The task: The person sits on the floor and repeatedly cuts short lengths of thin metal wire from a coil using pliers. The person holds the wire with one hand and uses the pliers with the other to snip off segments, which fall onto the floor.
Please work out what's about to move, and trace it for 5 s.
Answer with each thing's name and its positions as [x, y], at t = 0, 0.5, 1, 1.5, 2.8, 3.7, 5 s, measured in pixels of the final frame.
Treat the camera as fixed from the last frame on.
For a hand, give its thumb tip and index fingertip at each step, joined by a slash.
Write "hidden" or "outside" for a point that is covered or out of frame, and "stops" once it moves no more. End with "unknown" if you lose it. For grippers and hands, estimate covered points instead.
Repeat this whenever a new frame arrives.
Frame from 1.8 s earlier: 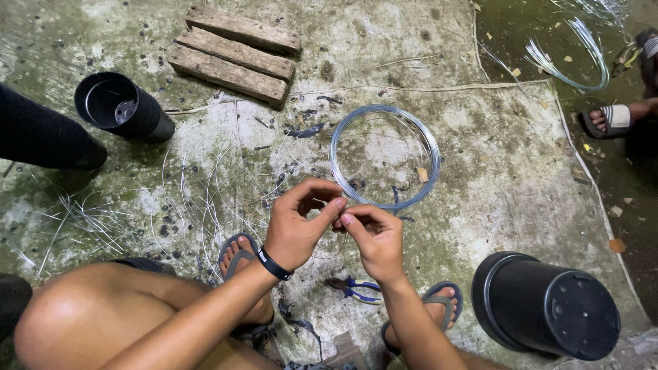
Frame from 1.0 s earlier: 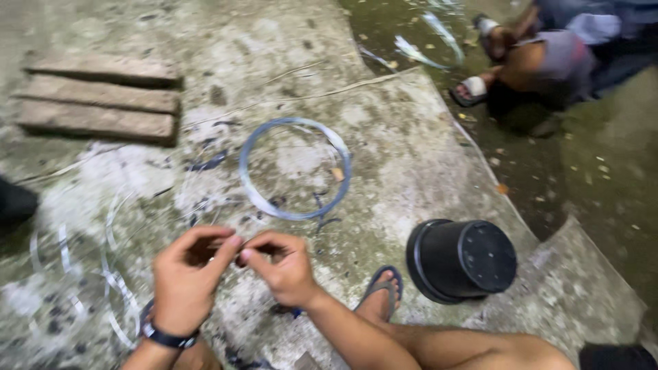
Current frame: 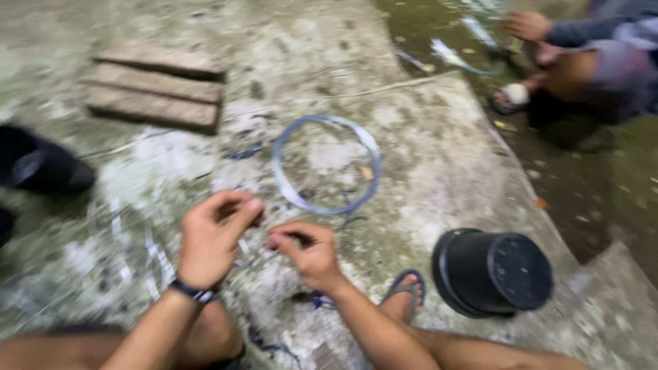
thin silver wire strands: [263, 228] [263, 218] [253, 211] [263, 213] [234, 191] [268, 205] [252, 199]
left hand: [253, 207]/[253, 203] [250, 200]/[252, 198] [235, 190]/[239, 189] [254, 207]/[255, 200] [217, 181]/[217, 173] [267, 217]/[266, 219] [252, 199]/[253, 200]
right hand: [276, 238]/[271, 235] [274, 243]/[266, 238] [271, 247]/[263, 244] [274, 242]/[266, 240] [265, 243]/[259, 242] [275, 229]/[270, 227] [266, 232]/[259, 234]

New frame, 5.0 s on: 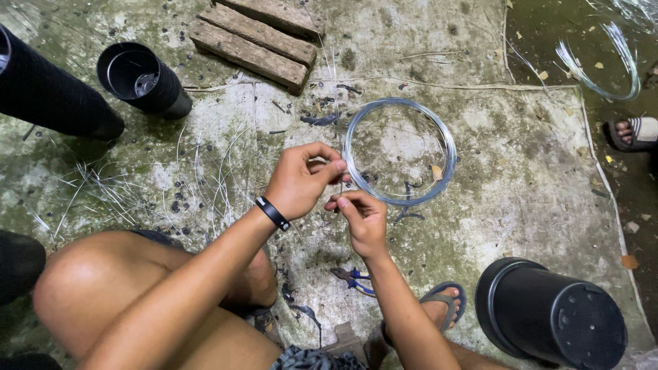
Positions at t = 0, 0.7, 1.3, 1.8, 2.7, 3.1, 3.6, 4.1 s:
thin silver wire strands: [340, 164] [325, 148] [319, 147] [356, 185] [373, 188] stops
left hand: [342, 165]/[343, 165] [322, 139]/[323, 141] [315, 137]/[316, 135] [349, 189]/[346, 183] [360, 202]/[356, 200] [357, 202]/[356, 201] [358, 199]/[357, 203] [354, 193]/[352, 191]
right hand: [342, 200]/[335, 200] [330, 205]/[325, 203] [329, 208]/[325, 207] [367, 192]/[362, 189] [376, 192]/[369, 189] [373, 193]/[369, 187] [370, 193]/[363, 189] [369, 195]/[365, 193]

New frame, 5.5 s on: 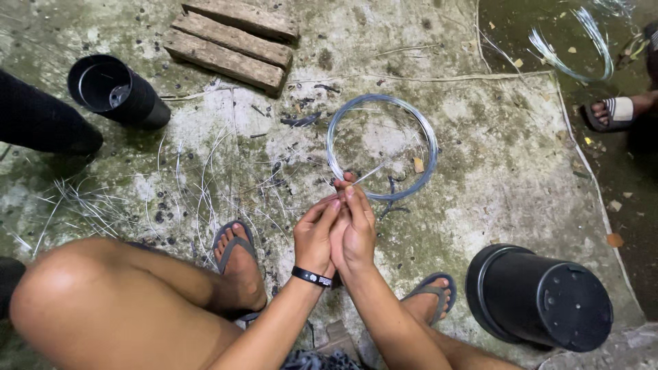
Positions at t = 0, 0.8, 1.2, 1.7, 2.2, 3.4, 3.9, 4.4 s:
blue-handled pliers: [333, 280] [333, 280] [333, 280] [333, 280] [333, 280] [333, 280] [341, 280] [369, 209]
thin silver wire strands: [352, 185] [348, 190] [334, 198] [338, 217] [328, 217] [317, 213] [303, 225] [309, 215]
left hand: [335, 207]/[338, 199] [330, 203]/[334, 198] [324, 202]/[324, 197] [329, 218]/[330, 216] [324, 219]/[326, 219] [303, 210]/[305, 210] [295, 208]/[296, 208] [306, 215]/[309, 212]
right hand: [352, 192]/[347, 178] [350, 197]/[345, 184] [343, 203]/[337, 197] [351, 224]/[349, 213] [336, 228]/[336, 226] [354, 213]/[357, 211] [351, 297]/[351, 275] [377, 223]/[378, 221]

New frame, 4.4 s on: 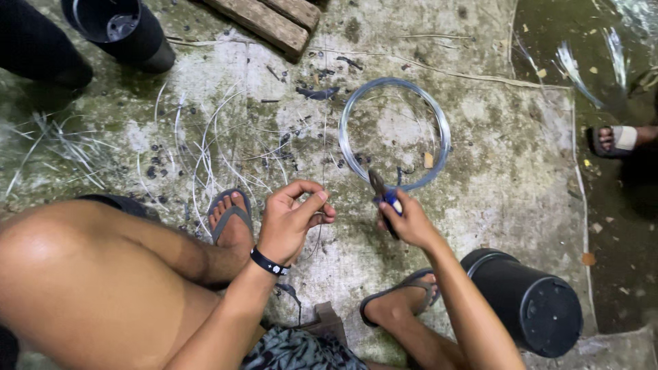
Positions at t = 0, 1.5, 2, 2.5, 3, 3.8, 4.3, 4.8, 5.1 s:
blue-handled pliers: [387, 197] [355, 205] [357, 204] [376, 189] [391, 181] [371, 189] [359, 205] [359, 205] [366, 209]
thin silver wire strands: [324, 195] [341, 199] [342, 199] [327, 200] [250, 66] hidden hidden hidden hidden
left hand: [321, 195]/[324, 192] [336, 208]/[341, 207] [337, 208]/[341, 206] [320, 197]/[323, 197] [246, 67]/[244, 72] [344, 183]/[353, 173] [343, 184]/[347, 192] [342, 183]/[345, 190] [337, 179]/[342, 187]
right hand: [382, 209]/[383, 206] [370, 220]/[377, 210] [370, 217]/[374, 206] [389, 205]/[391, 196] [393, 193]/[392, 184] [379, 204]/[382, 193] [370, 218]/[369, 198] [369, 215]/[372, 200] [364, 218]/[368, 208]

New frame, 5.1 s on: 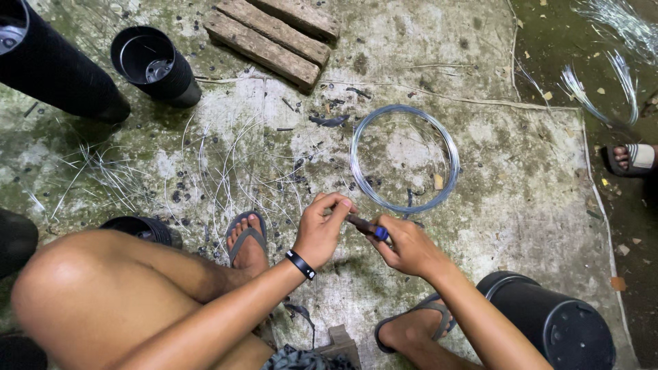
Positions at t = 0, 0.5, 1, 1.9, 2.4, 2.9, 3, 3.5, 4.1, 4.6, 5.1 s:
blue-handled pliers: [373, 230] [363, 264] [372, 282] stops
long curved silver wire strands: hidden hidden hidden hidden hidden hidden hidden hidden hidden [402, 239] [418, 207]
left hand: [346, 203]/[352, 210] [318, 175]/[326, 185] [314, 173]/[321, 183] [318, 173]/[331, 178] [370, 159]/[366, 151] [357, 197]/[333, 198] [357, 192]/[342, 194] [350, 190]/[343, 194] [334, 157]/[330, 165] [377, 202]/[370, 189] [375, 228]/[375, 229]
right hand: [373, 241]/[376, 231] [367, 269]/[370, 258] [364, 233]/[365, 235] [397, 228]/[396, 225] [368, 226]/[366, 225] [360, 210]/[357, 205] [353, 214]/[351, 207] [357, 234]/[357, 228] [451, 254]/[453, 247] [430, 225]/[433, 226] [421, 217]/[422, 216]

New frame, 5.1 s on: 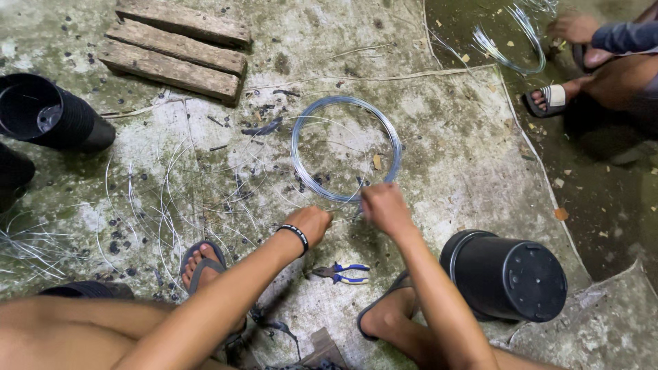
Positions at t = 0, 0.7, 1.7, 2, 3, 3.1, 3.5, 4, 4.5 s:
long curved silver wire strands: [360, 190] [408, 186] [410, 169] [362, 214] [276, 173] [275, 169] [253, 161] [267, 169] [295, 183]
left hand: [324, 222]/[324, 223] [309, 237]/[309, 240] [295, 169]/[287, 141] [305, 218]/[297, 208] [239, 105]/[263, 128] [233, 103]/[255, 124] [210, 84]/[226, 109] [227, 107]/[240, 134] [264, 139]/[283, 165]
right hand: [364, 200]/[365, 198] [466, 169]/[463, 162] [485, 155]/[484, 154] [429, 166]/[429, 161] [302, 230]/[298, 216] [301, 231]/[299, 224] [303, 246]/[299, 244] [304, 239]/[297, 206] [307, 225]/[293, 223]

